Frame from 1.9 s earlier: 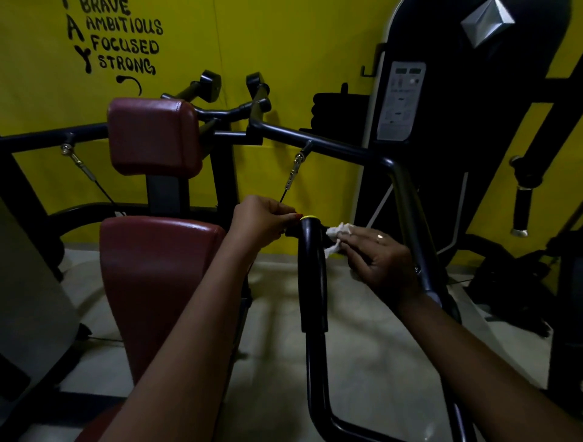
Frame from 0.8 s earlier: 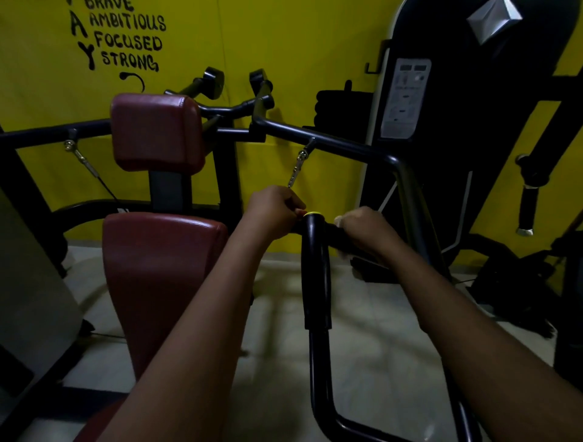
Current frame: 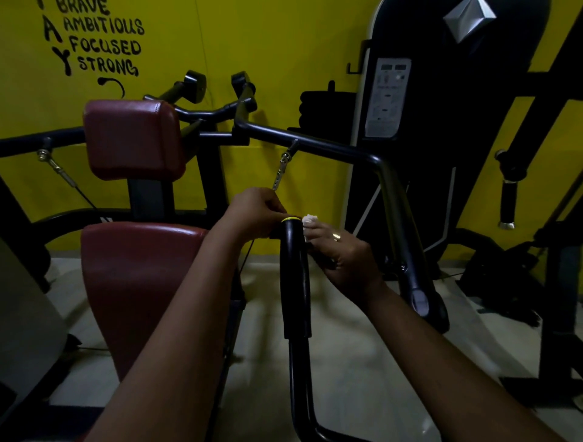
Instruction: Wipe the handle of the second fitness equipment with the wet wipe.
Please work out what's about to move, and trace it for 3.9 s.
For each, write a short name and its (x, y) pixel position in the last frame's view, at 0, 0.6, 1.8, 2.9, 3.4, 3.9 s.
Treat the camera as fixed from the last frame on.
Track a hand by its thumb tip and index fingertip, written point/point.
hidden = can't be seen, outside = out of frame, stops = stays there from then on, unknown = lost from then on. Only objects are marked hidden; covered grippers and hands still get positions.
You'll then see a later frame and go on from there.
crumpled white wet wipe: (310, 223) hidden (314, 232) (328, 234) (332, 263) (329, 235)
left hand: (295, 217)/(284, 217) (283, 229)/(281, 218) (294, 230)/(302, 231) (304, 227)/(293, 224) (304, 226)/(294, 230) (307, 233)/(298, 230)
right hand: (308, 243)/(303, 234) (294, 228)/(293, 243) (311, 243)/(310, 241) (335, 231)/(339, 235) (322, 236)/(321, 255) (339, 232)/(338, 237)

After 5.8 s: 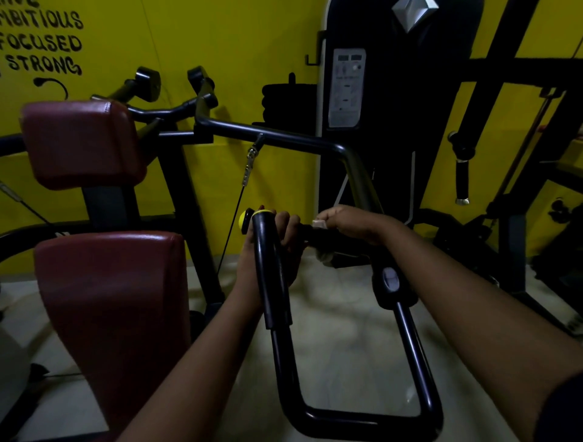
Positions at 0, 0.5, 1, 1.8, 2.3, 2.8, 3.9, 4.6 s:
crumpled white wet wipe: (320, 224) (332, 238) (342, 238) (332, 227) (341, 234) (351, 243) (347, 239) (361, 245)
right hand: (315, 225)/(315, 237) (346, 247)/(333, 238) (349, 240)/(341, 244) (335, 227)/(340, 238) (316, 229)/(318, 242) (355, 238)/(348, 237) (350, 230)/(344, 229) (367, 239)/(364, 241)

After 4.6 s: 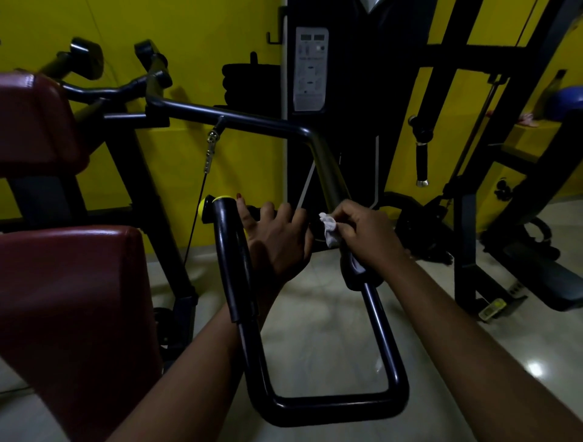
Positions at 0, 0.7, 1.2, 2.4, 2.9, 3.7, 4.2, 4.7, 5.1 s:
crumpled white wet wipe: (329, 228) (328, 242) (335, 228) (348, 225) (338, 228) (338, 223) (358, 223) (371, 246) (383, 272)
left hand: (306, 226)/(293, 224) (309, 226)/(292, 225) (308, 225)/(293, 224) (241, 279)/(261, 280) (241, 227)/(249, 237) (309, 241)/(314, 201) (325, 253)/(333, 213) (329, 262)/(339, 221) (355, 286)/(345, 253)
right hand: (335, 222)/(332, 225) (331, 236)/(317, 222) (339, 224)/(339, 200) (356, 240)/(342, 221) (344, 231)/(335, 224) (335, 245)/(331, 218) (348, 240)/(352, 217) (370, 245)/(363, 253) (376, 278)/(379, 262)

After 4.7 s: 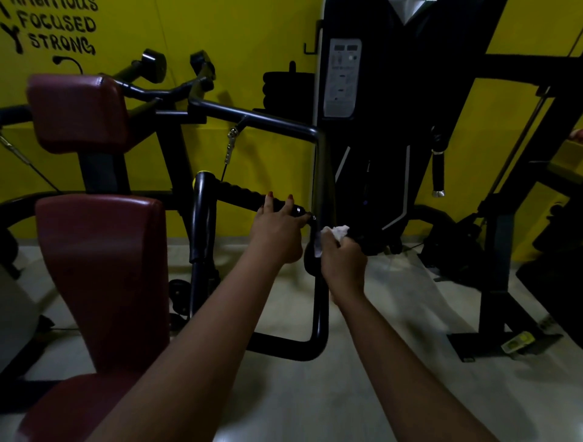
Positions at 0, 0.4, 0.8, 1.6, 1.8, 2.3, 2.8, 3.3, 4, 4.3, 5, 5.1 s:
crumpled white wet wipe: (336, 233) (336, 254) (335, 251) (344, 262) (341, 261) (335, 253) (343, 265) (345, 263) (342, 254) (299, 241) (342, 242) (339, 239)
left hand: (295, 241)/(312, 208) (310, 262)/(311, 235) (310, 259)/(312, 239) (306, 278)/(306, 258) (309, 277)/(303, 259) (308, 265)/(305, 255) (314, 257)/(321, 256) (320, 251)/(326, 253) (307, 242)/(321, 260) (276, 224)/(316, 257) (308, 231)/(305, 252) (314, 244)/(311, 254)
right hand: (333, 231)/(330, 239) (328, 257)/(336, 246) (332, 265)/(332, 241) (331, 263)/(338, 248) (326, 260)/(337, 244) (322, 260)/(335, 235) (320, 256)/(320, 256) (327, 252)/(321, 253) (328, 258)/(340, 242) (301, 253)/(295, 246) (325, 253)/(334, 235) (332, 247)/(334, 239)

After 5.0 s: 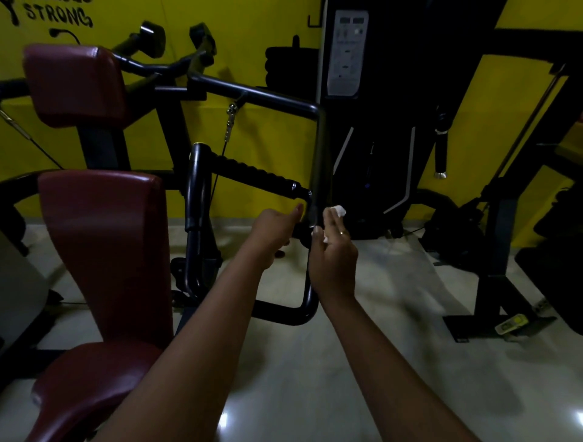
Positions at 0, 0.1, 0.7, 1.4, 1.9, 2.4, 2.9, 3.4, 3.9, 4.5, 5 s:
crumpled white wet wipe: (335, 217) (333, 214) (330, 257) (329, 230) (327, 206) (321, 255) (310, 247) (308, 259) (308, 257) (320, 259) (315, 268)
left hand: (302, 205)/(299, 227) (308, 218)/(305, 228) (305, 222)/(297, 232) (276, 204)/(295, 229) (294, 209)/(306, 219) (292, 200)/(306, 221) (287, 291)/(260, 315) (279, 284)/(250, 327) (274, 280)/(248, 322) (273, 280)/(247, 323) (267, 281)/(247, 322)
right hand: (318, 227)/(328, 210) (325, 221)/(329, 214) (326, 248)/(313, 241) (299, 219)/(286, 203) (318, 215)/(333, 189) (313, 254)/(340, 232) (318, 251)/(317, 243) (314, 268)/(305, 259) (310, 261)/(301, 255) (324, 275)/(323, 254) (313, 275)/(307, 269)

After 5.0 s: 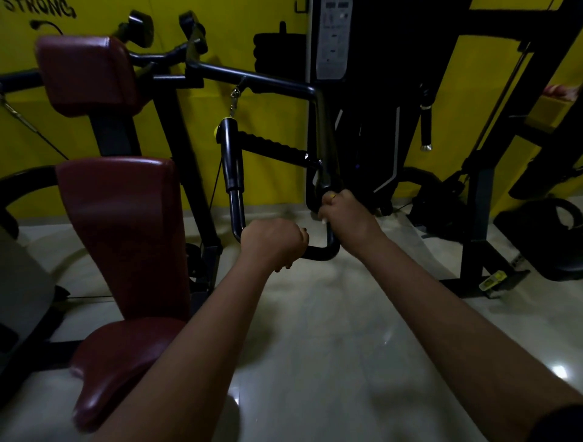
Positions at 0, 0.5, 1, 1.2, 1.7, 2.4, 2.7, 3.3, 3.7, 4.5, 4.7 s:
crumpled white wet wipe: (333, 219) (329, 228) (326, 236) (328, 248) (335, 225) (328, 248) (325, 246) (299, 260) (286, 256) (265, 241) (251, 240)
left hand: (297, 229)/(283, 263) (305, 223)/(284, 250) (302, 223)/(284, 247) (303, 224)/(283, 249) (302, 223)/(283, 248) (298, 223)/(302, 209) (261, 220)/(243, 186) (254, 222)/(228, 197) (251, 225)/(229, 198) (245, 223)/(226, 201) (244, 224)/(226, 201)
right hand: (331, 226)/(325, 222) (332, 230)/(329, 226) (330, 237)/(326, 236) (344, 253)/(331, 238) (331, 226)/(324, 220) (320, 263)/(315, 255) (321, 267)/(314, 252) (322, 249)/(312, 240) (297, 254)/(285, 248) (259, 236)/(257, 240) (260, 238)/(258, 226)

